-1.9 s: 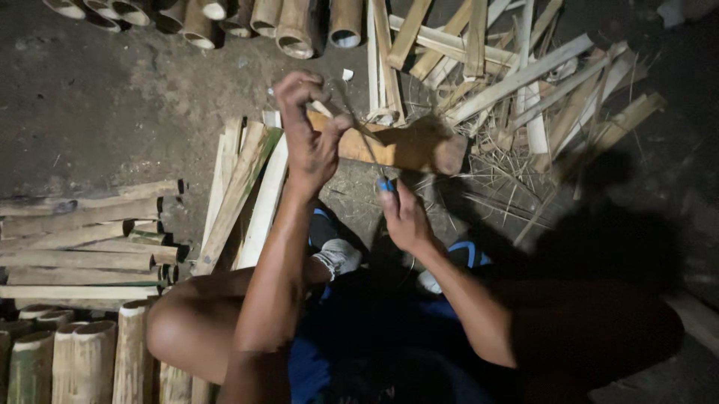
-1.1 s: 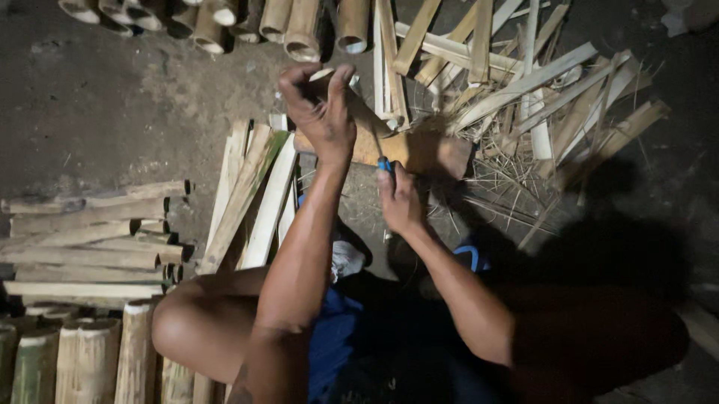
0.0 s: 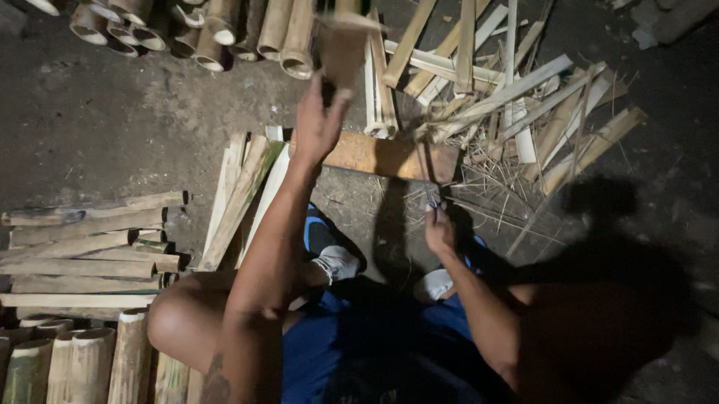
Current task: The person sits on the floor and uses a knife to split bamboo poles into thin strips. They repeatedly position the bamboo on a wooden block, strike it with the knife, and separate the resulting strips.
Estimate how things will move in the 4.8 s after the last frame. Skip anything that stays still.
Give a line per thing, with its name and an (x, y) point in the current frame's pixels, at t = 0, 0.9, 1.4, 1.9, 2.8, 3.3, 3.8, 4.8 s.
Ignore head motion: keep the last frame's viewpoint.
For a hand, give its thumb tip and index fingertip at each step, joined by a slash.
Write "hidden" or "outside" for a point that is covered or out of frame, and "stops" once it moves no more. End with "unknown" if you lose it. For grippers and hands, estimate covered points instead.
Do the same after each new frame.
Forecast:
blue-handled knife: (428, 168) (389, 182) (392, 178) (400, 170) (385, 159) (392, 158) (246, 206) (197, 225)
pale bamboo slat: (339, 62) (329, 138) (343, 139) (333, 119) (343, 108) (289, 91) (135, 191) hidden
green-edged bamboo slat: (240, 202) (240, 202) (240, 202) (240, 202) (240, 202) (240, 202) (240, 202) (226, 212)
left hand: (340, 91)/(335, 73) (264, 97)/(290, 102) (291, 97)/(314, 108) (319, 97)/(293, 62) (324, 66)/(284, 61) (311, 99)/(285, 92) (220, 208)/(203, 220) (216, 232)/(207, 225)
right hand: (426, 204)/(429, 209) (385, 195)/(392, 198) (400, 203)/(404, 206) (410, 198)/(411, 209) (388, 187)/(391, 193) (402, 191)/(404, 210) (288, 232)/(300, 240) (240, 253)/(252, 248)

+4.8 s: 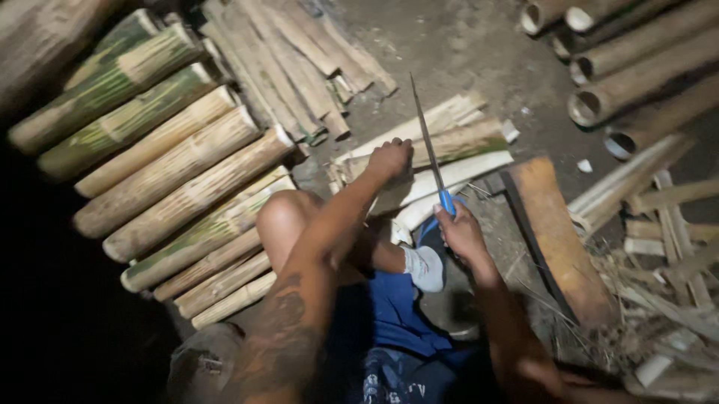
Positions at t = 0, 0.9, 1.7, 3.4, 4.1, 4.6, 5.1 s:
blue-handled knife: (431, 151) outside outside outside (699, 283) (630, 290) (636, 255)
green-edged bamboo slat: (427, 151) (694, 210) outside outside outside (669, 331) (716, 325)
left hand: (404, 155)/(402, 143) (674, 247)/(693, 194) (702, 349)/outside unknown
right hand: (435, 206)/(439, 210) (682, 351)/(717, 339) outside outside (708, 358)/outside (646, 344)/(667, 336) (622, 313)/(640, 299)

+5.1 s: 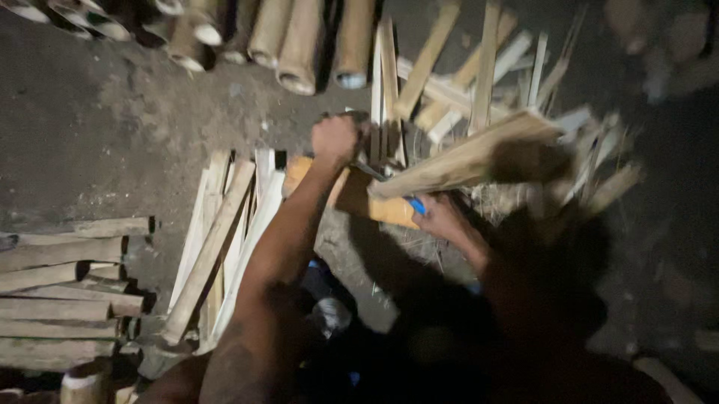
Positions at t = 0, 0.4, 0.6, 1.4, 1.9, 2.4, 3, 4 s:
blue-handled knife: (376, 177) (378, 184) (402, 223) (357, 184) (380, 196) (381, 214) (380, 216) (402, 229)
green-edged bamboo slat: (461, 163) (483, 160) (488, 167) (278, 160) (329, 156) (348, 150) (343, 163) (322, 183)
thin bamboo strip: hidden hidden hidden hidden (409, 134) (441, 131) (418, 137) (487, 130)
left hand: (364, 117)/(351, 112) (379, 120)/(368, 110) (401, 131)/(396, 101) (182, 117)/(185, 101) (333, 135)/(309, 106) (368, 139)/(340, 106) (351, 141)/(330, 104) (287, 144)/(279, 126)
right hand: (419, 214)/(418, 192) (415, 228)/(413, 206) (404, 231)/(408, 214) (342, 235)/(347, 233) (384, 221)/(395, 213) (379, 222)/(389, 216) (383, 227)/(390, 217) (407, 266)/(418, 252)

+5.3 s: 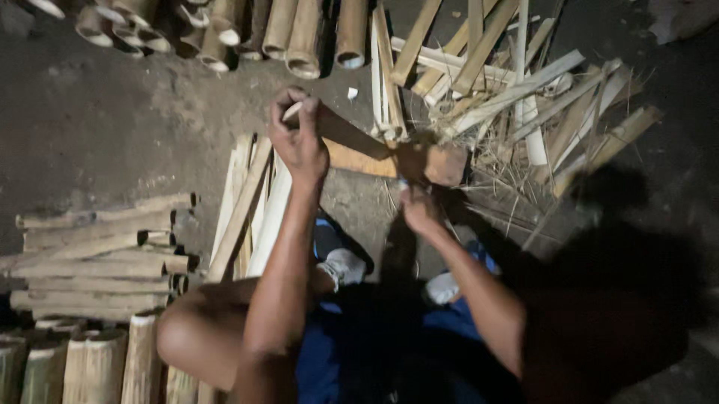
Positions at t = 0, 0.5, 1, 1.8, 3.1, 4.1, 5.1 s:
blue-handled knife: (399, 168) (379, 172) (383, 155) (370, 137) (419, 179) (398, 179) (370, 137)
green-edged bamboo slat: (340, 131) (344, 132) (350, 125) (349, 109) (323, 93) (332, 152) (338, 122)
left hand: (309, 101)/(306, 100) (303, 98)/(300, 99) (340, 106)/(327, 90) (338, 79)/(327, 79) (360, 120)/(351, 116) (270, 120)/(294, 123) (347, 112)/(309, 95)
right hand: (404, 193)/(408, 200) (384, 188)/(390, 181) (402, 193)/(400, 205) (381, 176)/(386, 179) (427, 207)/(421, 225) (406, 196)/(412, 202) (402, 200)/(401, 201)

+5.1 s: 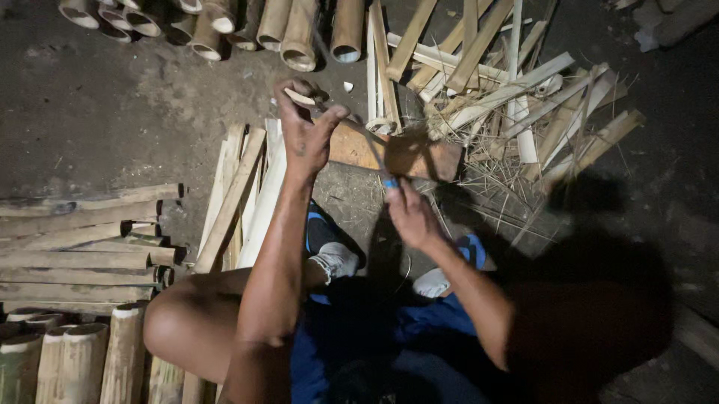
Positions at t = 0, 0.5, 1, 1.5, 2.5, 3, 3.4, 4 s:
blue-handled knife: (365, 135) (384, 157) (402, 151) (348, 153) (220, 231) (314, 172) (361, 156) (429, 116)
green-edged bamboo slat: (337, 119) (329, 127) (314, 119) (193, 96) hidden hidden hidden hidden
tan bamboo slat: (230, 200) (230, 200) (230, 200) (230, 200) (230, 200) (220, 215) (213, 116) (387, 124)
left hand: (346, 109)/(308, 91) (312, 93)/(266, 86) (303, 102)/(265, 100) (260, 146)/(238, 145) (174, 237)/(166, 241) (232, 218)/(214, 211) (251, 171)/(222, 163) (405, 146)/(386, 82)
right hand: (397, 198)/(396, 199) (401, 189)/(405, 191) (407, 179)/(413, 189) (372, 187)/(376, 200) (267, 254)/(279, 252) (333, 215)/(341, 220) (361, 197)/(364, 206) (438, 193)/(444, 161)

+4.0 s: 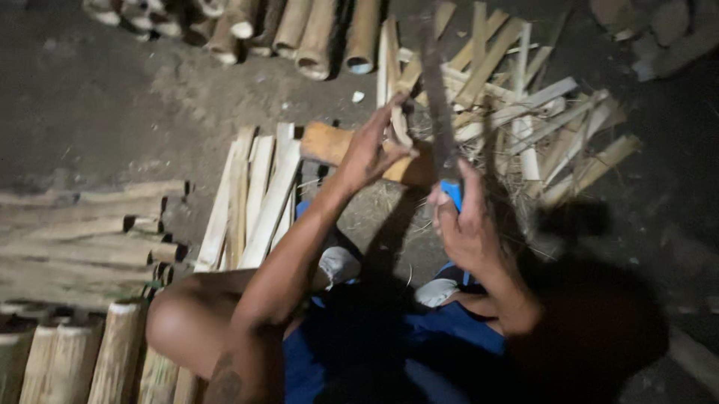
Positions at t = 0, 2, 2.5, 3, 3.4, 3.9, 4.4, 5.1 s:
blue-handled knife: (440, 123) (484, 41) (421, 24) (412, 43) (404, 93) (397, 108) (414, 173) (384, 143)
tan bamboo slat: (400, 129) (458, 93) (442, 89) (459, 81) (433, 82) (472, 70) (407, 89) (328, 90)
right hand: (445, 198)/(452, 167) (505, 131)/(510, 121) (472, 129)/(480, 122) (481, 139)/(482, 117) (463, 157)/(462, 147) (454, 171)/(450, 155) (419, 201)/(425, 183) (375, 201)/(380, 200)

